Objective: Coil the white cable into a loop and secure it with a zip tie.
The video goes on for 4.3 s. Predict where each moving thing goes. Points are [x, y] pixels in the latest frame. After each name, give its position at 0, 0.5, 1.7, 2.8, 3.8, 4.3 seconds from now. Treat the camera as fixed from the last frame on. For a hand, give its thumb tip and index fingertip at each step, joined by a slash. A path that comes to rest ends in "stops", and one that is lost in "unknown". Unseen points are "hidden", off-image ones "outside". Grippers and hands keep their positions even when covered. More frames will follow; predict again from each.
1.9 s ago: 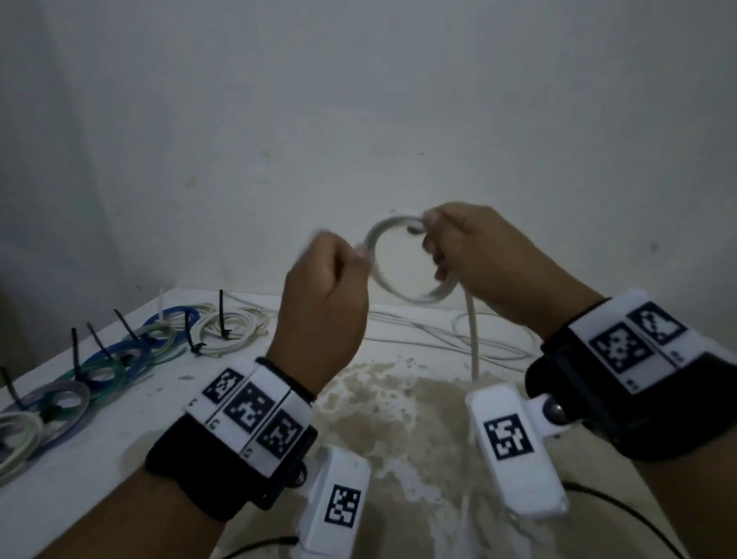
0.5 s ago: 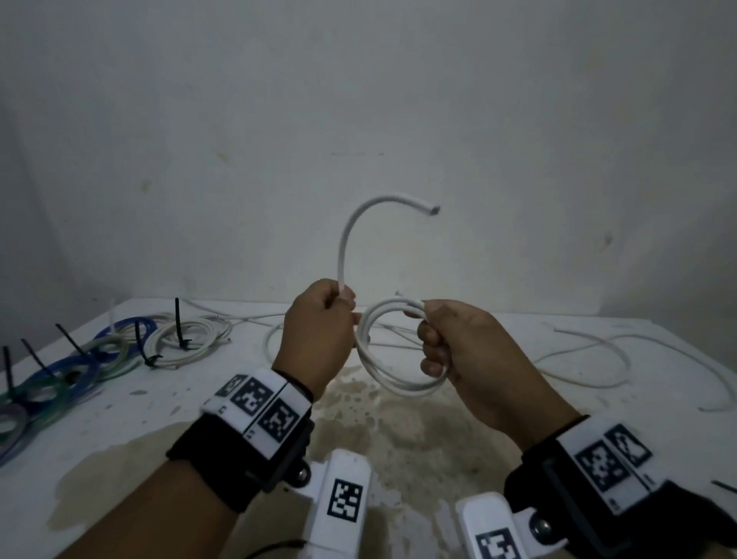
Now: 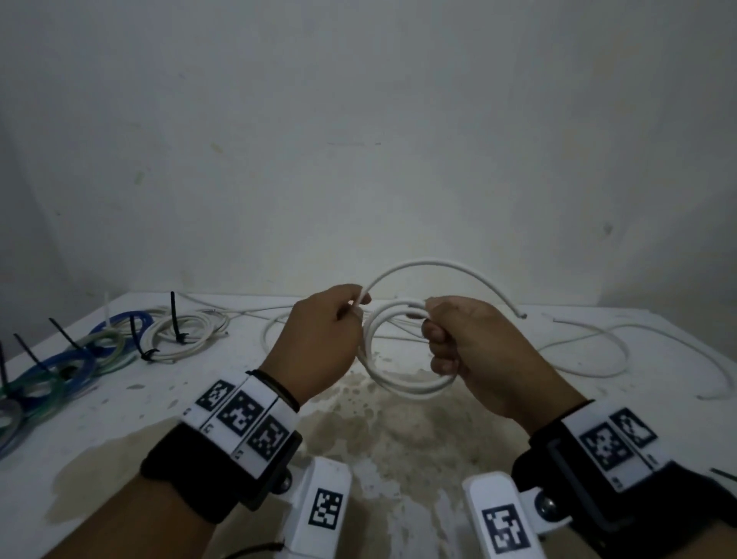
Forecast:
white cable: [407, 343] [410, 380] [414, 377] [434, 369] [534, 442] [539, 461]
left hand: [352, 304]/[374, 301] [399, 312]/[413, 330] [390, 295]/[404, 340] [411, 306]/[423, 339] [507, 362]/[516, 399] [512, 397]/[524, 411]
right hand: [430, 300]/[432, 319] [418, 316]/[423, 330] [421, 316]/[400, 329] [458, 313]/[438, 326] [540, 371]/[535, 402] [661, 427]/[672, 441]

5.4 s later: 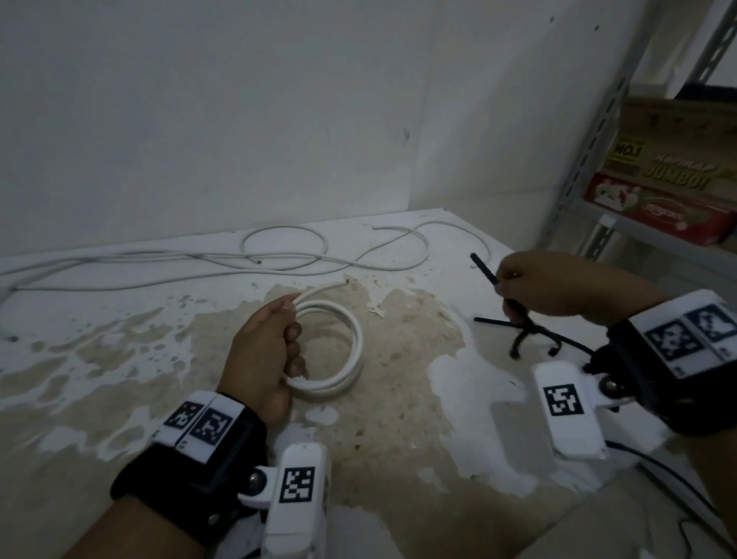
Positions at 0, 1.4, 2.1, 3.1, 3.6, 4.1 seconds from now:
white cable: [322, 345] [300, 338] [257, 326] [269, 347] stops
black zip tie: [507, 290] [366, 300] [234, 288] [244, 287] [257, 286] [262, 290]
left hand: [287, 304]/[302, 296] [257, 298]/[271, 284] [242, 283]/[260, 289] [254, 281]/[270, 270] [263, 284]/[283, 276] [263, 289]/[278, 278]
right hand: [493, 285]/[495, 300] [375, 294]/[377, 309] [257, 294]/[251, 298] [267, 271]/[257, 253] [284, 259]/[275, 246] [286, 273]/[281, 283]

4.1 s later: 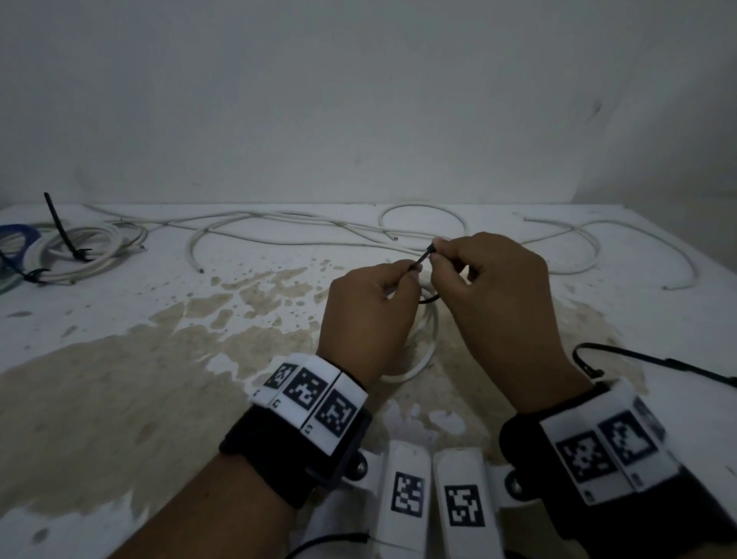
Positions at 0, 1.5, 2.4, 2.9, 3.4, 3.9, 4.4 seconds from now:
white cable: [409, 332] [434, 338] [432, 351] [440, 348] [442, 349] [429, 334] [430, 339]
black zip tie: [427, 271] [459, 250] [433, 275] [441, 276] [450, 249] [436, 278] [434, 289]
left hand: [409, 268]/[425, 258] [404, 272]/[411, 293] [424, 276]/[438, 309] [440, 272]/[445, 262] [438, 279]/[435, 272] [404, 259]/[407, 296] [408, 270]/[417, 284]
right hand: [441, 255]/[431, 265] [444, 251]/[445, 270] [427, 253]/[422, 255] [437, 260]/[423, 254] [449, 235]/[442, 244] [440, 263]/[430, 258] [435, 271]/[426, 262]

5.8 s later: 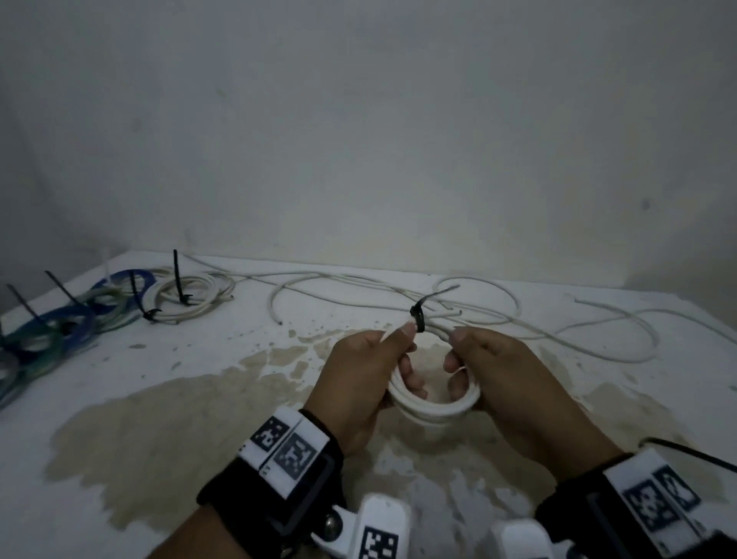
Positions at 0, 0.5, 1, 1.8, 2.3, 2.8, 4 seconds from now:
white cable: [433, 371] [262, 388] [147, 325] [93, 292] [115, 308] [112, 308] [158, 298]
black zip tie: [419, 312] [265, 320] [129, 326] [85, 318] [110, 332] [109, 333] [135, 335]
long white cable: [374, 307] hidden hidden hidden hidden hidden [418, 312]
left hand: [414, 323]/[418, 346] [298, 307]/[309, 342] [182, 311]/[196, 318] [114, 323]/[115, 318] [120, 338]/[120, 353] [119, 339]/[121, 352] [354, 301]/[360, 298]
right hand: [452, 329]/[442, 358] [329, 322]/[329, 352] [254, 327]/[244, 339] [166, 288]/[170, 299] [178, 298]/[189, 308] [172, 294]/[187, 304] [470, 334]/[476, 354]

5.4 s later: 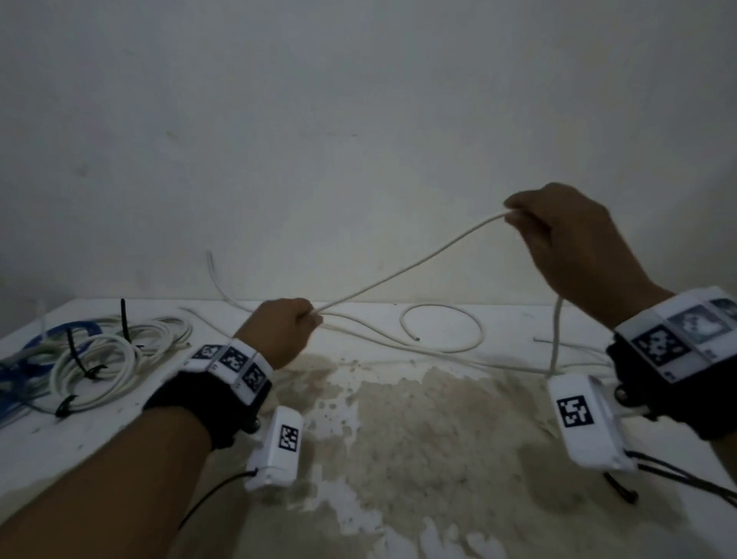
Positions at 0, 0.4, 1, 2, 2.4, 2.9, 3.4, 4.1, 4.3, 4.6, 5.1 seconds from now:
long white cable: [415, 265] [422, 216] [314, 167] [260, 191] [203, 227] [157, 354] [215, 358] [152, 271] [128, 259] [34, 221] outside
left hand: [320, 308]/[308, 327] [291, 244]/[272, 259] [146, 141]/[177, 145] [112, 200]/[128, 213] [62, 171]/[91, 169] [182, 242]/[205, 249] [155, 297]/[158, 330] [83, 248]/[95, 271] [22, 216]/[40, 235] outside outside
right hand: [511, 215]/[511, 206] [575, 180]/[584, 214] [460, 213]/[463, 238] [343, 262]/[356, 282] [295, 331]/[286, 316] [170, 351]/[147, 352] [278, 377]/[279, 399] [311, 240]/[315, 216] [283, 268]/[280, 258] [260, 350]/[256, 344] [174, 338]/[160, 322]

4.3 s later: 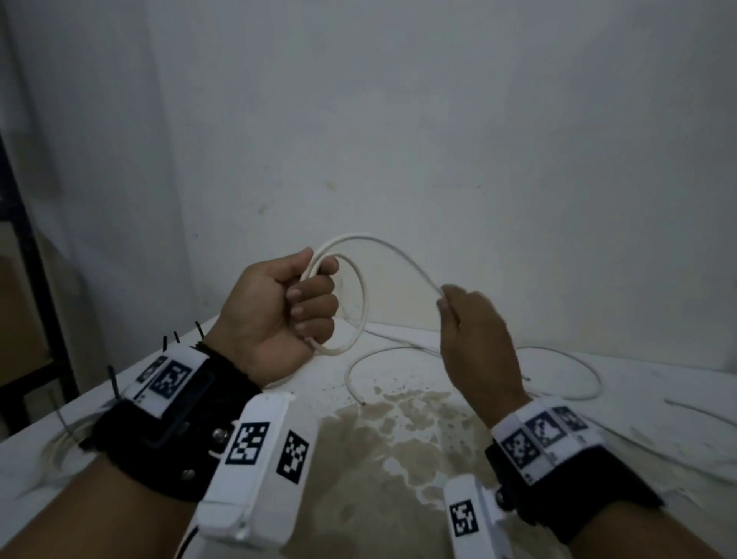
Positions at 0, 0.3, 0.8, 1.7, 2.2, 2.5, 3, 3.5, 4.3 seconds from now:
long white cable: [349, 282] [305, 254] [266, 231] [366, 303] [418, 351] [449, 375] [451, 371] [449, 371] [393, 288]
left hand: [313, 252]/[326, 265] [256, 215]/[261, 222] [218, 187]/[243, 203] [344, 255]/[352, 270] [418, 291]/[426, 319] [456, 325]/[456, 362] [447, 305]/[445, 339] [433, 311]/[453, 344] [347, 247]/[357, 269]
right hand: [443, 298]/[435, 290] [414, 362]/[406, 357] [368, 342]/[355, 329] [442, 403]/[456, 417] [449, 392]/[440, 399] [466, 335]/[459, 340] [464, 328]/[449, 335] [456, 318]/[445, 335] [461, 355]/[463, 374]

